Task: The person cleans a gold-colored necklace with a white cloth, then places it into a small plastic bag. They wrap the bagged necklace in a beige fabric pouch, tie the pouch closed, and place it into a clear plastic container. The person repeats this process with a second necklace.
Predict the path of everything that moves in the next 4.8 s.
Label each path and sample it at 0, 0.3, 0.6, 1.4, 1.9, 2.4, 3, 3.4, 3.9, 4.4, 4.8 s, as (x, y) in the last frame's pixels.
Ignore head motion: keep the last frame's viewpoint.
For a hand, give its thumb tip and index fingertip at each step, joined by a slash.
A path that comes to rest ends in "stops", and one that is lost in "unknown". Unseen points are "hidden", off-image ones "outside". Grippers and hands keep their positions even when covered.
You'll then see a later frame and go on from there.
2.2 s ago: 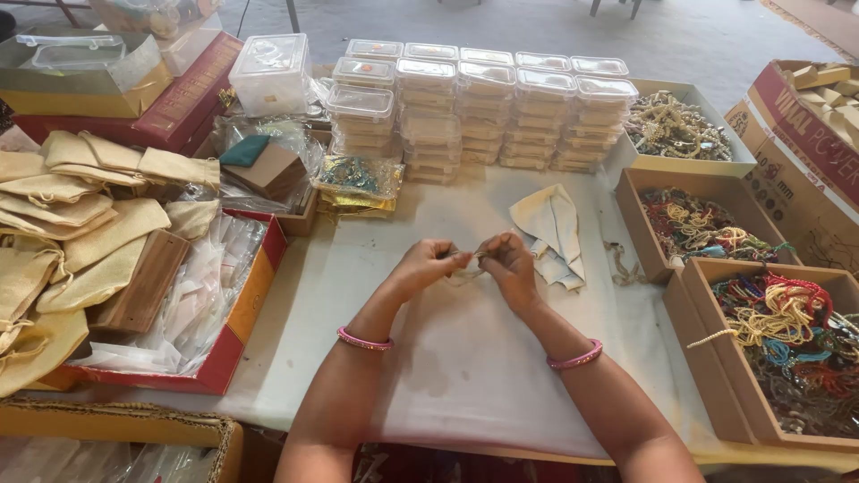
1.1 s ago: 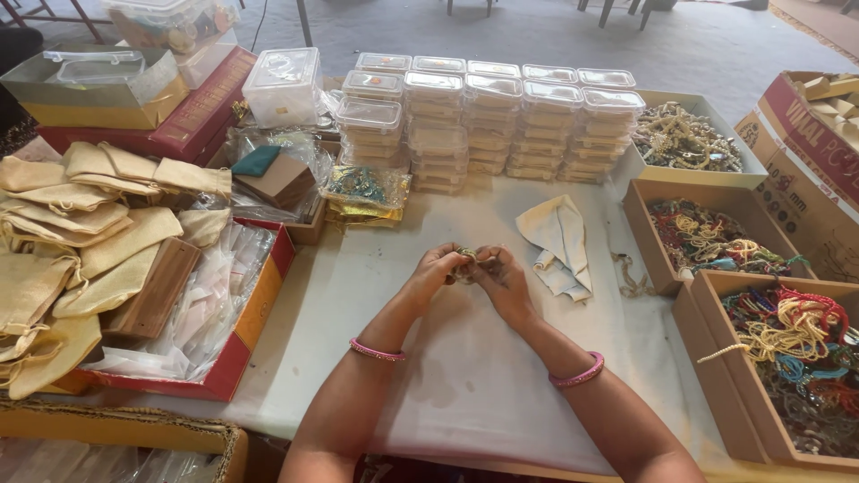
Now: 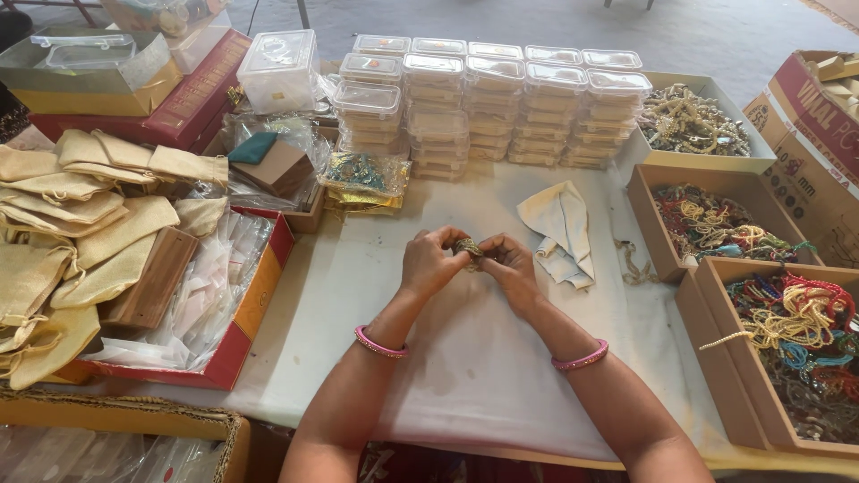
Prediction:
gold-colored necklace: (470, 252) (466, 256) (444, 246) (464, 254) (487, 261) (457, 257) (452, 257) stops
left hand: (467, 252)/(463, 240) (460, 236)/(460, 230) (460, 242)/(454, 233) (469, 257)/(468, 238) (483, 263)/(486, 249) (258, 207)/(252, 187) (209, 236)/(211, 236) (204, 236)/(204, 236) (211, 237)/(212, 238) (215, 234)/(196, 227) (196, 234)/(191, 227)
right hand: (478, 258)/(480, 249) (478, 253)/(485, 246) (469, 277)/(466, 271) (481, 251)/(469, 247) (496, 243)/(475, 247) (470, 243)/(455, 241) (468, 249)/(452, 239) (465, 249)/(449, 239) stops

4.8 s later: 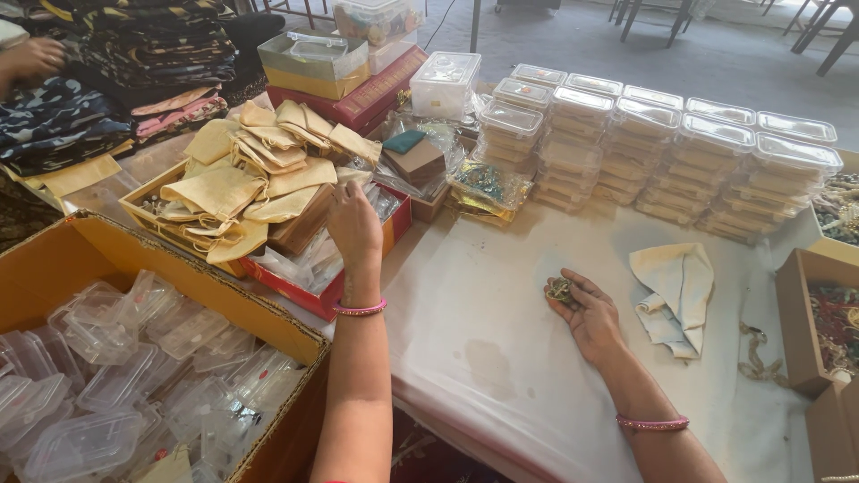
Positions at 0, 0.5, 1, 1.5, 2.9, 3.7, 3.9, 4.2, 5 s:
gold-colored necklace: (558, 290) (559, 288) (562, 290) (558, 287) (553, 297) (577, 287) (576, 283) (570, 286) (578, 299)
clear plastic bag with white label: hidden hidden (481, 196) (503, 203) hidden (381, 208) stops
left hand: (359, 199)/(356, 193) (360, 195)/(357, 194) (470, 203)/(466, 205) (495, 218)/(499, 209) (416, 155)/(410, 154) (543, 265)/(547, 253) (546, 290)/(546, 279) (544, 270)/(540, 269) (560, 338)/(579, 253)
right hand: (576, 285)/(562, 272) (577, 284)/(561, 272) (579, 286)/(565, 273) (570, 283)/(557, 269) (569, 289)/(553, 279) (594, 283)/(587, 268) (593, 279)/(584, 264) (582, 278)/(573, 269) (576, 282)/(570, 283)

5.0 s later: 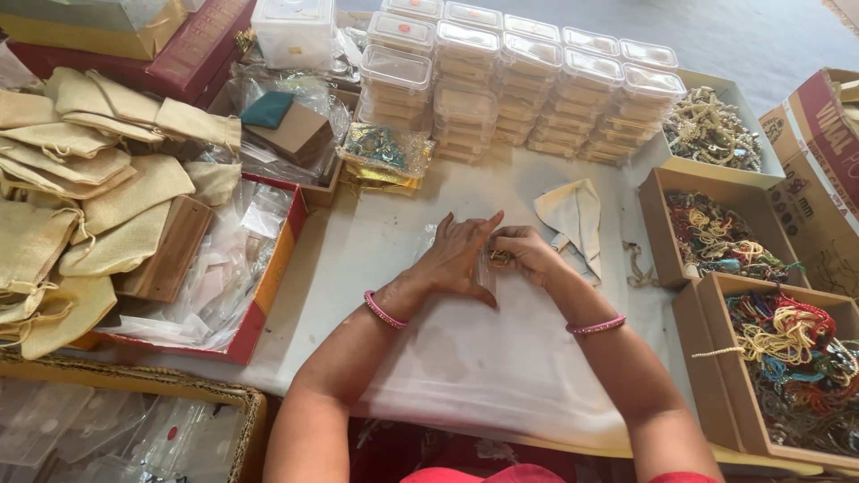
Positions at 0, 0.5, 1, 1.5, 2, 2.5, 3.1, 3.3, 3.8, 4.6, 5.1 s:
gold-colored necklace: (498, 254) (487, 213) (470, 240) (455, 265) (463, 273) hidden hidden hidden (461, 258) (455, 260) (456, 264)
small clear plastic bag: (463, 252) (471, 246) (459, 227) (463, 235) (463, 258) (443, 259) (449, 256) (449, 252) (465, 246) (455, 248) (457, 253)
left hand: (495, 305)/(499, 213) (497, 269)/(474, 189) (487, 239)/(438, 167) (481, 234)/(434, 162) (455, 249)/(451, 236) (421, 251)/(430, 251) (436, 249)/(437, 249) (458, 267)/(456, 241) (459, 245)/(459, 239) (444, 248)/(441, 233) (256, 150)/(209, 124)
right hand: (493, 237)/(487, 238) (472, 226)/(480, 223) (492, 204)/(490, 196) (472, 251)/(460, 239) (482, 247)/(480, 237) (464, 278)/(459, 258) (465, 269)/(457, 259) (478, 257)/(468, 249) (480, 246)/(471, 240) (467, 245)/(468, 246) (471, 247)/(468, 244)

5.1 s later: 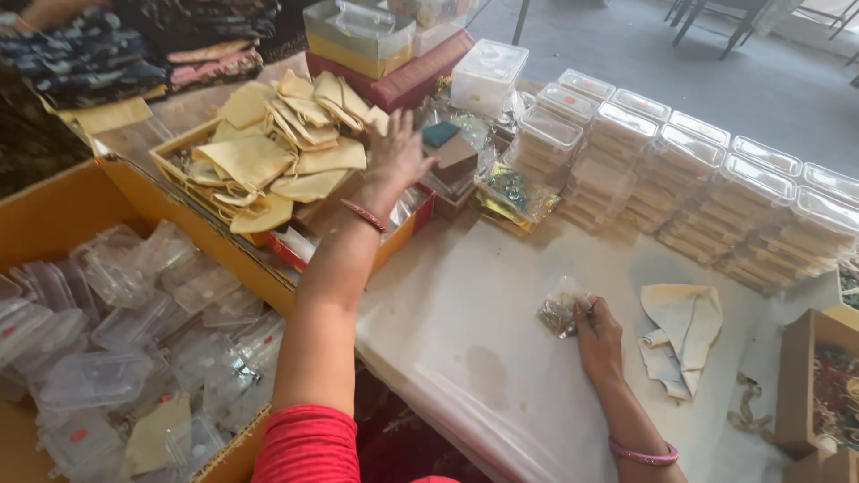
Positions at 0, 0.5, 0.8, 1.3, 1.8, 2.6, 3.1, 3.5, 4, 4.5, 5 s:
gold-colored necklace: (556, 317) (564, 320) (567, 314) (571, 317) (581, 304) (557, 311) (556, 304) hidden hidden hidden (553, 317)
small clear plastic bag: (561, 307) (572, 313) (576, 309) (583, 314) (590, 308) (559, 308) (558, 303) (570, 302) (565, 306) (559, 311) (553, 316)
beige fabric drawstring pouch: (377, 121) (452, 133) (534, 236) (531, 223) (561, 282) (550, 273) (556, 268) (561, 268) (562, 264) (556, 270) (564, 281)
left hand: (438, 161)/(417, 134) (455, 161)/(448, 147) (519, 267)/(526, 270) (545, 266)/(535, 248) (557, 288)/(553, 285) (552, 289)/(553, 288) (552, 295)/(564, 291) (558, 304)/(572, 294) (551, 295)/(571, 283) (551, 300)/(574, 289) (553, 281)/(561, 266)
right hand: (576, 307)/(575, 304) (589, 314)/(592, 303) (595, 311)/(600, 307) (592, 304)/(599, 302) (605, 313)/(620, 297) (573, 318)/(573, 308) (560, 321)/(565, 307) (568, 314)/(571, 305) (542, 318)/(559, 295) (537, 319)/(554, 313) (540, 321)/(553, 306)

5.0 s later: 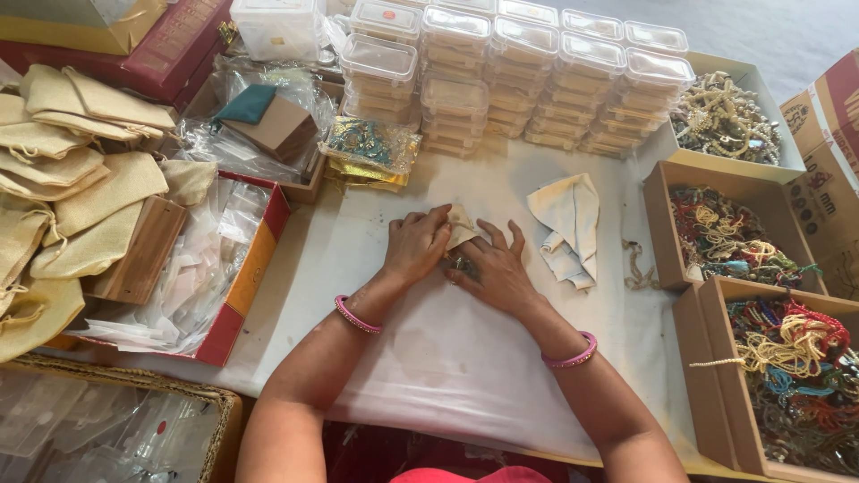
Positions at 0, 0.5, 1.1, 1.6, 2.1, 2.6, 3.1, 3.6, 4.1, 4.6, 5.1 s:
gold-colored necklace: (460, 266) (465, 270) (470, 280) (466, 257) hidden hidden hidden hidden hidden hidden hidden
small clear plastic bag: (460, 264) (465, 268) (469, 276) (465, 255) (459, 245) (454, 243) (461, 241) (469, 240) hidden hidden hidden
beige fabric drawstring pouch: (456, 227) (457, 225) (453, 221) (446, 216) (439, 215) (441, 216) (435, 208) (447, 209) (443, 210) (459, 225) (459, 231)
left hand: (447, 228)/(448, 207) (452, 229)/(449, 207) (455, 244)/(450, 216) (450, 235)/(452, 230) (452, 238)/(454, 230) (448, 237)/(455, 230) (447, 242)/(458, 223) (453, 245)/(466, 232) (451, 242)/(463, 228) (455, 247)/(471, 237) (460, 254)/(463, 240)
right hand: (449, 276)/(456, 253) (451, 279)/(455, 256) (465, 283)/(466, 263) (479, 268)/(477, 255) (458, 262)/(460, 240) (459, 255)/(454, 244) (461, 243)/(457, 232) (474, 236)/(478, 213) (467, 234)/(473, 213) (466, 240)/(478, 222) (468, 242)/(472, 237)

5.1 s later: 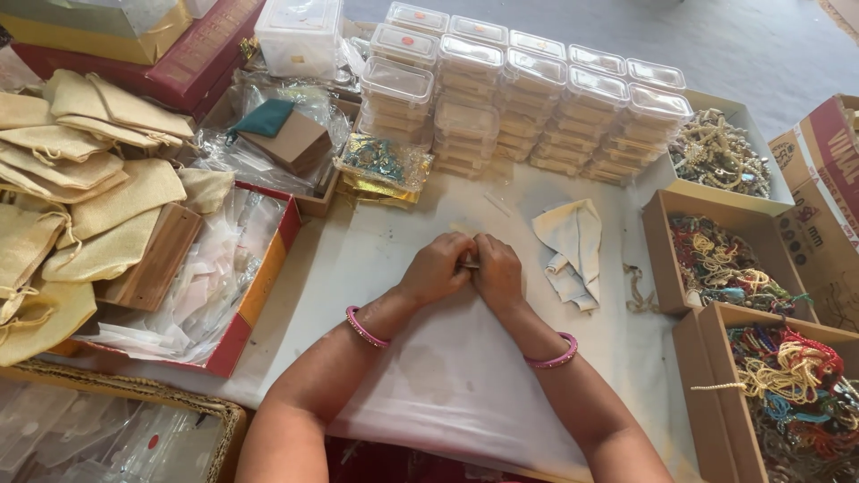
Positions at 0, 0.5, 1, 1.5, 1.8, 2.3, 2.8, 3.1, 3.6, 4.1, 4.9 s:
left hand: (466, 265)/(470, 251) (466, 260)/(462, 252) (465, 261)/(466, 251) (458, 256)/(456, 246) (454, 260)/(455, 251) (454, 250)/(459, 239) (458, 264)/(454, 247) (457, 267)/(457, 252) (460, 264)/(462, 256) (428, 271)/(436, 258) (454, 265)/(461, 253)
right hand: (472, 254)/(477, 249) (469, 254)/(477, 247) (468, 254)/(472, 245) (465, 265)/(467, 251) (459, 266)/(464, 255) (470, 258)/(466, 244) (466, 267)/(462, 233) (469, 275)/(466, 239) (475, 271)/(477, 260) (492, 275)/(491, 261) (474, 275)/(468, 263)

